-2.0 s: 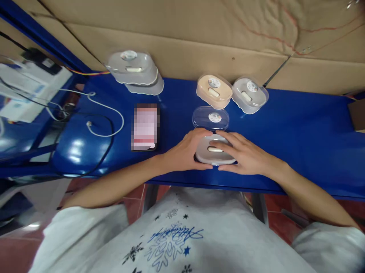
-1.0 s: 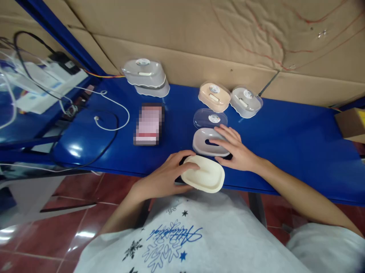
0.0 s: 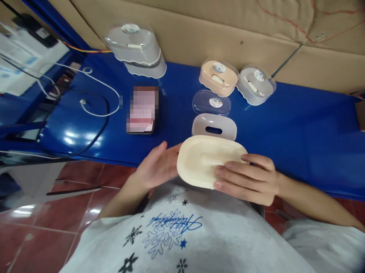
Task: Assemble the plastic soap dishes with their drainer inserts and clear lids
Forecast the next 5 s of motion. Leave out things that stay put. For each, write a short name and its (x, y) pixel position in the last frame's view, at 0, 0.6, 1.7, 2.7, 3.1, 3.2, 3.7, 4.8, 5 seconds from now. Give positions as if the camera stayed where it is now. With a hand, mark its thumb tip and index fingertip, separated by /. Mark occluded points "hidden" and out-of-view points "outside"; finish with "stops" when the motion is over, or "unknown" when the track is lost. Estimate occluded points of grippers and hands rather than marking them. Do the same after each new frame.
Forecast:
grey slotted soap dish insert: (214, 128) (214, 120) (217, 149) (210, 129) (209, 129) (209, 129) (205, 121) (189, 93) (189, 91)
cream oval soap dish base: (211, 162) (191, 156) (218, 151) hidden hidden hidden hidden hidden hidden
clear lid with round sticker: (211, 103) (211, 103) (220, 110) (212, 126) (211, 125) (211, 125) (208, 116) (190, 87) (189, 85)
left hand: (169, 142)/(196, 148) (171, 136)/(186, 142) (220, 134)/(224, 142) (201, 100)/(220, 116) (203, 102)/(221, 117) (205, 106)/(220, 118) (201, 102)/(210, 107) (185, 95)/(201, 106) (187, 94)/(200, 104)
right hand: (222, 182)/(210, 187) (225, 141)/(219, 127) (224, 132)/(226, 108) (220, 151)/(221, 127) (220, 149)/(219, 126) (220, 151)/(219, 126) (225, 106)/(214, 93) (207, 79)/(201, 58) (220, 70)/(211, 59)

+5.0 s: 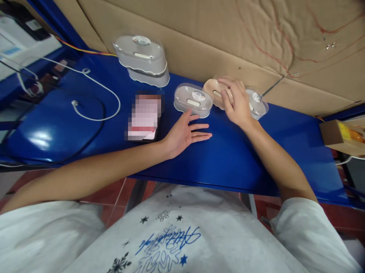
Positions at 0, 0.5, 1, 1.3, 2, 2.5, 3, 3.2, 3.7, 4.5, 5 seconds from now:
grey slotted soap dish insert: (193, 103) (186, 96) (183, 94) stops
clear lid with round sticker: (193, 98) (187, 91) (183, 89) stops
peach slotted soap dish insert: (216, 93) (217, 93) (215, 104) (221, 138) (218, 144) (217, 140) (227, 129) (222, 128) (221, 124) (221, 121) (219, 118)
cream oval soap dish base: hidden hidden hidden hidden hidden hidden (209, 144) (200, 153) (214, 157) (211, 147) (210, 147)
clear lid with round sticker: (216, 88) (217, 89) (216, 100) (224, 135) (222, 107) (228, 109) stops
left hand: (192, 107)/(201, 116) (195, 107)/(198, 108) (207, 130)/(209, 123) (208, 151)/(218, 126) (203, 158)/(212, 142) (215, 154)/(213, 118) (196, 157)/(209, 128) (187, 164)/(201, 149) (202, 169)/(214, 156) (205, 114)/(212, 135) (204, 124)/(215, 140)
right hand: (224, 90)/(215, 79) (213, 108)/(215, 85) (215, 120)/(215, 94) (228, 152)/(221, 126) (214, 118)/(208, 101) (218, 156)/(209, 134) (224, 140)/(221, 125) (216, 141)/(218, 123) (236, 126)/(231, 120) (209, 171)/(204, 146) (224, 134)/(220, 124)

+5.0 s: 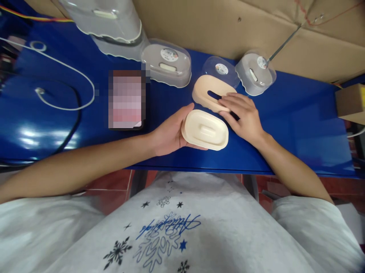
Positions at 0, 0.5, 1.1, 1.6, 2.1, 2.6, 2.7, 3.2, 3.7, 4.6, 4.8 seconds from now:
peach slotted soap dish insert: (214, 94) (201, 108) (201, 116) (202, 122) (202, 126) (209, 112) (214, 99) (216, 64) stops
cream oval soap dish base: (205, 130) (198, 119) hidden hidden hidden hidden hidden hidden hidden hidden hidden
clear lid with round sticker: (220, 71) (220, 71) (220, 71) (231, 91) (204, 122) (210, 106) (216, 93) (217, 57) stops
grey slotted soap dish insert: (255, 75) (255, 75) (255, 75) (255, 75) (255, 75) (255, 75) (255, 75) (255, 75) (259, 88) (200, 124) (201, 130)
clear lid with round sticker: (258, 69) (258, 69) (258, 69) (258, 69) (258, 69) (258, 69) (258, 69) (258, 69) (271, 83) (205, 104) (213, 102)
left hand: (196, 102)/(211, 121) (184, 83)/(209, 98) (191, 89)/(207, 101) (198, 90)/(210, 109) (194, 87)/(212, 111) (194, 89)/(208, 104) (196, 96)/(202, 107) (206, 118)/(205, 121) (204, 104)/(210, 119) (185, 89)/(200, 103) (196, 101)/(198, 113)
right hand: (221, 113)/(217, 101) (219, 130)/(210, 118) (225, 101)/(223, 78) (230, 105)/(229, 85) (211, 147)/(206, 118) (212, 132)/(211, 101) (214, 119)/(215, 89) (237, 72)/(245, 44) (264, 94)/(269, 80) (229, 120)/(219, 98) (229, 121)/(222, 94)

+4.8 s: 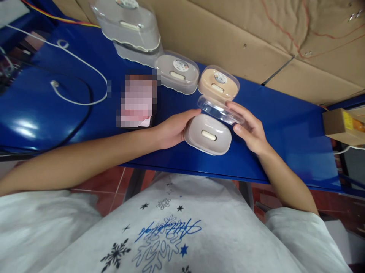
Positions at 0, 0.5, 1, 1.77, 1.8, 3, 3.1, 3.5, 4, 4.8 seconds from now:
grey slotted soap dish insert: (208, 135) (210, 142) (212, 132) (217, 134) (217, 134) (221, 121) (217, 125) (215, 123) (218, 122) (218, 122)
cream oval soap dish base: hidden hidden hidden (213, 144) (213, 144) (219, 169) (219, 170) (216, 160) (215, 154) (209, 155)
clear lid with round sticker: (220, 111) (219, 103) (223, 104) stops
left hand: (202, 109)/(203, 119) (204, 115)/(208, 123) (201, 99)/(209, 112) (201, 140)/(206, 123) (201, 140)/(206, 123) (208, 195)/(216, 183) (204, 199)/(209, 182) (201, 172)/(208, 170) (202, 142)/(204, 145) (210, 125)/(198, 136)
right hand: (231, 129)/(227, 105) (228, 118)/(229, 95) (213, 151)/(210, 124) (227, 139)/(213, 132) (227, 140)/(212, 132) (235, 127)/(224, 125) (228, 131)/(219, 127) (218, 139)/(211, 129) (221, 136)/(213, 130) (211, 172)/(207, 168)

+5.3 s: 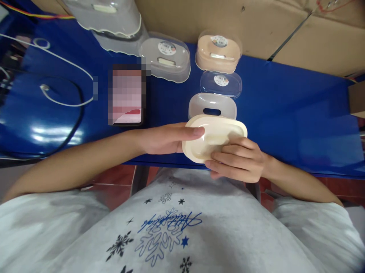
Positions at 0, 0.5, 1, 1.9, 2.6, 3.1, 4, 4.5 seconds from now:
grey slotted soap dish insert: (212, 109) (211, 110) (211, 112) (203, 113) (205, 123) (203, 112) stops
cream oval soap dish base: (214, 140) (206, 152) (198, 130) hidden hidden hidden hidden hidden
clear lid with round sticker: (221, 83) (221, 83) (221, 83) (221, 83) (222, 90) (207, 99) (204, 103) (203, 104)
left hand: (215, 130)/(229, 151) (213, 137)/(220, 154) (188, 91)/(218, 105) (193, 90)/(207, 100) (200, 93)/(210, 113) (188, 77)/(210, 96) (186, 75)/(211, 97) (187, 79)/(210, 94)
right hand: (215, 175)/(206, 173) (214, 129)/(209, 118) (218, 142)/(212, 126) (230, 120)/(220, 94) (229, 108)/(228, 89) (224, 124)/(220, 100) (224, 128)/(215, 105) (215, 138)/(212, 106)

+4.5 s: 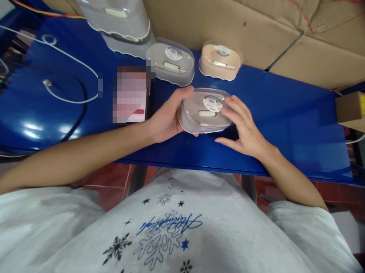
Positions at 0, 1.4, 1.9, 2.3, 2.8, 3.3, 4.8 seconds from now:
grey slotted soap dish insert: (171, 64) (171, 64) (171, 64) (177, 66) (204, 109) (209, 130) (201, 153)
clear lid with round sticker: (171, 58) (171, 58) (171, 58) (177, 59) (204, 103) (212, 123) (191, 106)
grey slotted soap dish insert: (206, 113) (220, 110) (226, 97) (226, 95) (238, 91) (234, 92) (237, 89)
clear lid with round sticker: (208, 107) (222, 100) (228, 88) (229, 88) (242, 84) (236, 85) (239, 83)
right hand: (217, 140)/(215, 109) (226, 124)/(234, 96) (238, 112)/(235, 87) (235, 113)/(232, 91) (231, 116)/(235, 89) (214, 144)/(211, 113) (229, 112)/(227, 90)

